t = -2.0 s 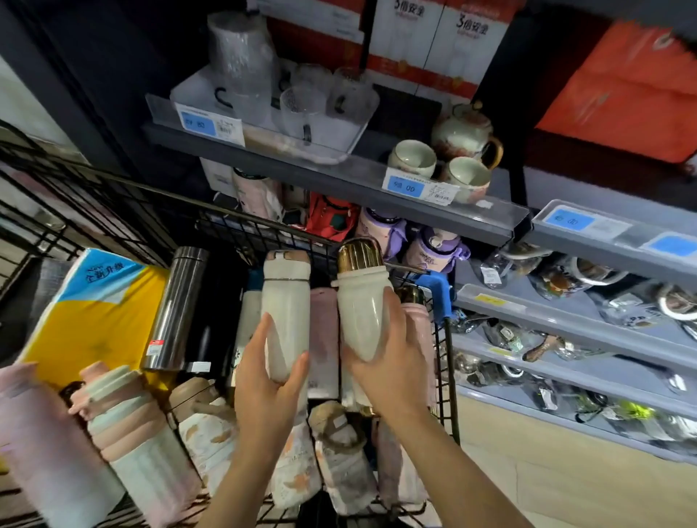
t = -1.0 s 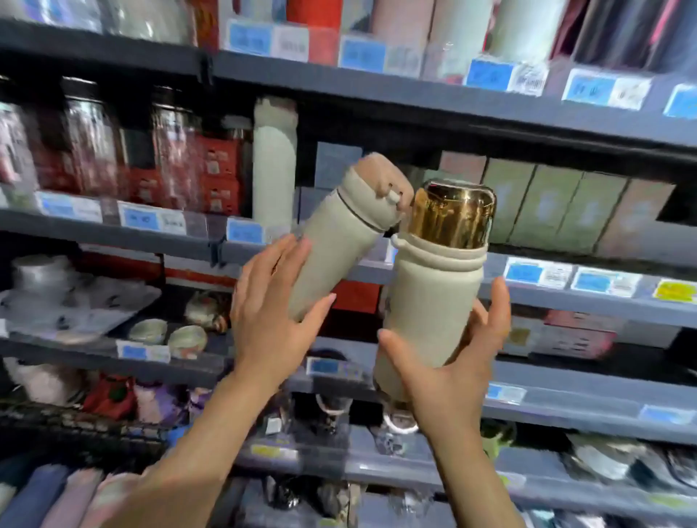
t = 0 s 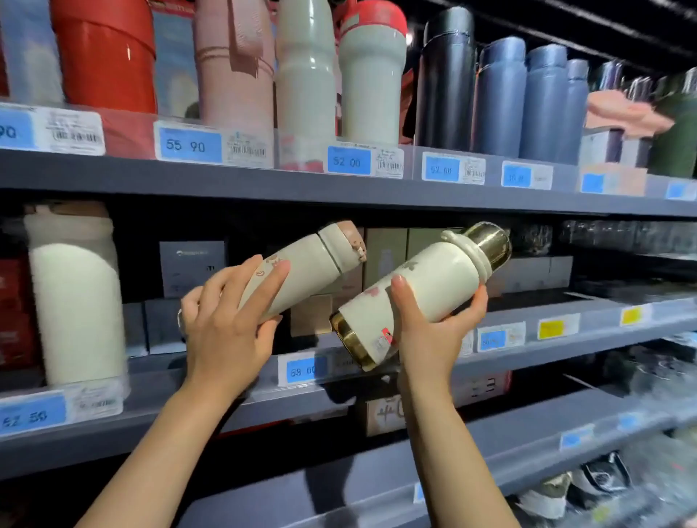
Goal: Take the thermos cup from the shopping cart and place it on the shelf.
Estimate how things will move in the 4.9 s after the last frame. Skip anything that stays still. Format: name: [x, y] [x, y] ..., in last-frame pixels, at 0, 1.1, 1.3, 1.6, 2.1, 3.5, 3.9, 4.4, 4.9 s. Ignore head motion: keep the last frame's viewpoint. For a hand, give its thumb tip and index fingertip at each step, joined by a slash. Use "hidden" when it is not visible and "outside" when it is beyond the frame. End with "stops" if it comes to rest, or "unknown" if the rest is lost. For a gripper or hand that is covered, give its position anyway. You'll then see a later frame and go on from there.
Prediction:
slim cream thermos with beige flip lid: [292, 277] [235, 287] [222, 287] [212, 288] [209, 287] [189, 370] hidden hidden hidden
cream thermos with gold cap: [419, 294] [313, 281] [310, 282] [305, 283] [302, 282] hidden hidden hidden hidden
left hand: [266, 321]/[277, 261] [261, 325]/[219, 266] [254, 323]/[218, 265] [248, 320]/[209, 264] [240, 322]/[210, 268] outside unknown
right hand: [399, 281]/[478, 274] [277, 307]/[338, 241] [274, 309]/[334, 245] [274, 306]/[319, 244] [279, 312]/[318, 246] outside unknown

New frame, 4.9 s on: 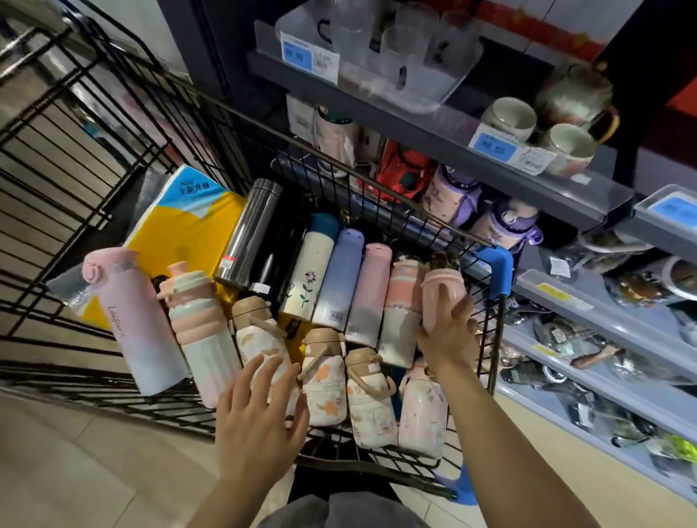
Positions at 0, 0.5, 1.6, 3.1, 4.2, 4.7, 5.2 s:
pink thermos with gold cap: [442, 308] [397, 318] [304, 290] [310, 294] hidden hidden hidden
pink-to-white gradient thermos: [135, 321] [135, 321] [133, 316] [133, 249] hidden hidden hidden
left hand: [305, 391]/[289, 372] [300, 398]/[291, 367] [166, 309]/[96, 258] [172, 276]/[72, 188] unknown
right hand: [417, 322]/[448, 286] [376, 351]/[398, 296] [276, 310]/[314, 261] [280, 313]/[324, 262] unknown

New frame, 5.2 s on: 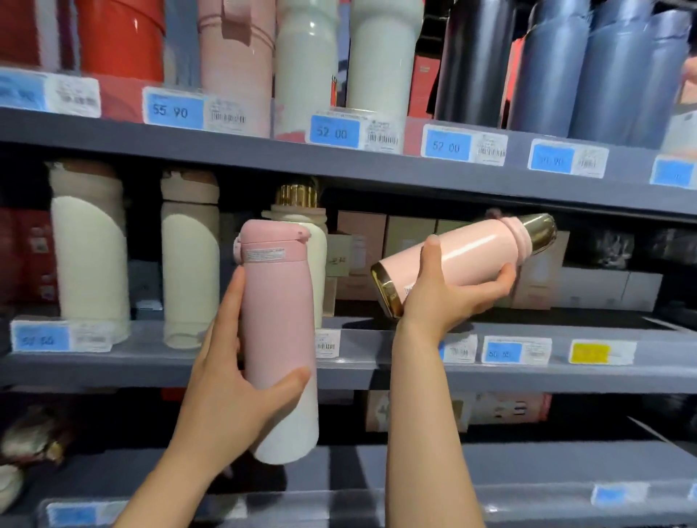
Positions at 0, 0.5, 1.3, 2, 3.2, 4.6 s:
pink thermos with gold cap: [460, 261] [421, 262] [385, 273] stops
pink-to-white gradient thermos: [279, 340] [306, 340] [304, 337] [601, 286] [482, 269] [493, 270]
left hand: [313, 375]/[245, 265] [332, 367]/[262, 272] [339, 375]/[271, 281] [570, 345]/[567, 236] [412, 349]/[404, 305] [379, 416]/[381, 379]
right hand: [421, 237]/[499, 253] [378, 264]/[463, 240] [353, 295]/[409, 228] [552, 312]/[667, 267] [465, 263]/[521, 223] [434, 361]/[464, 315]

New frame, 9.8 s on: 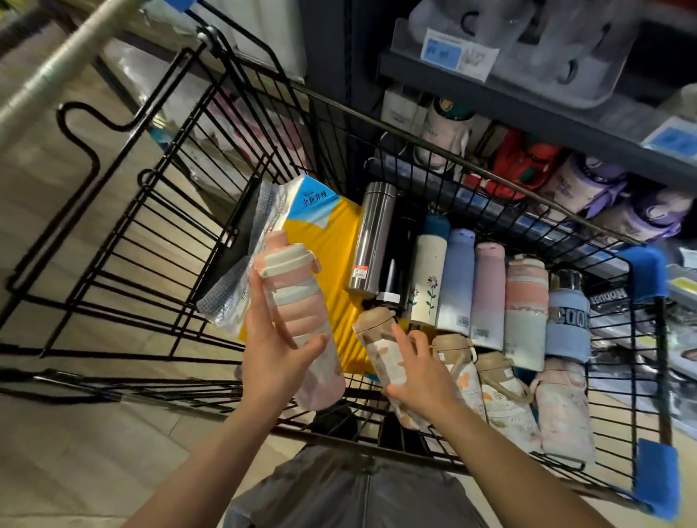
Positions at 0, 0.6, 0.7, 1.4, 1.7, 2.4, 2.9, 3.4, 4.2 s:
pink and mint striped bottle: [300, 321] [305, 320] [322, 311] hidden hidden hidden hidden hidden hidden
leaf-patterned thermos with brown lid: [392, 365] [399, 350] [419, 341] hidden hidden hidden hidden hidden hidden
left hand: [328, 339]/[249, 267] [333, 347]/[255, 265] [356, 341]/[275, 256] unknown
right hand: [380, 386]/[396, 319] [396, 388]/[401, 316] [411, 382]/[435, 307] unknown

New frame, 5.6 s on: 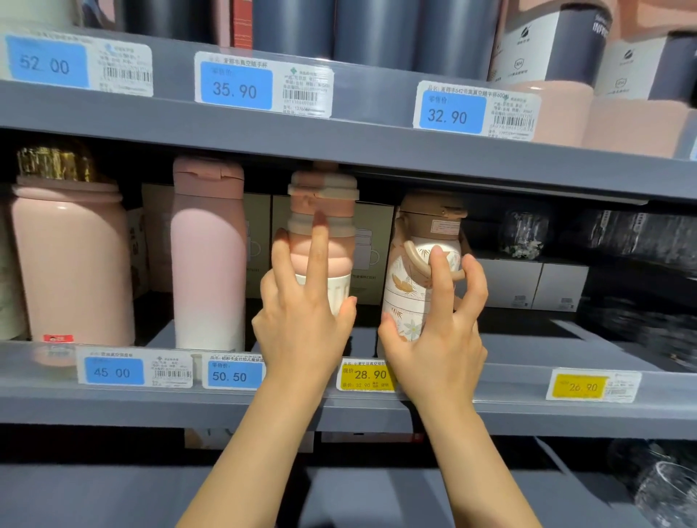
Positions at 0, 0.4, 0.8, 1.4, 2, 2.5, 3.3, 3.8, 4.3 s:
pink and mint striped bottle: [320, 261] [315, 262] [316, 267] [288, 285] hidden hidden hidden hidden hidden
leaf-patterned thermos with brown lid: [420, 278] [420, 280] [423, 282] [388, 319] hidden hidden hidden hidden hidden
left hand: [354, 309]/[316, 233] [349, 311]/[306, 227] [334, 325]/[297, 261] outside unknown
right hand: [384, 315]/[433, 251] [376, 313]/[430, 253] [375, 313]/[441, 255] outside/[169, 515] unknown

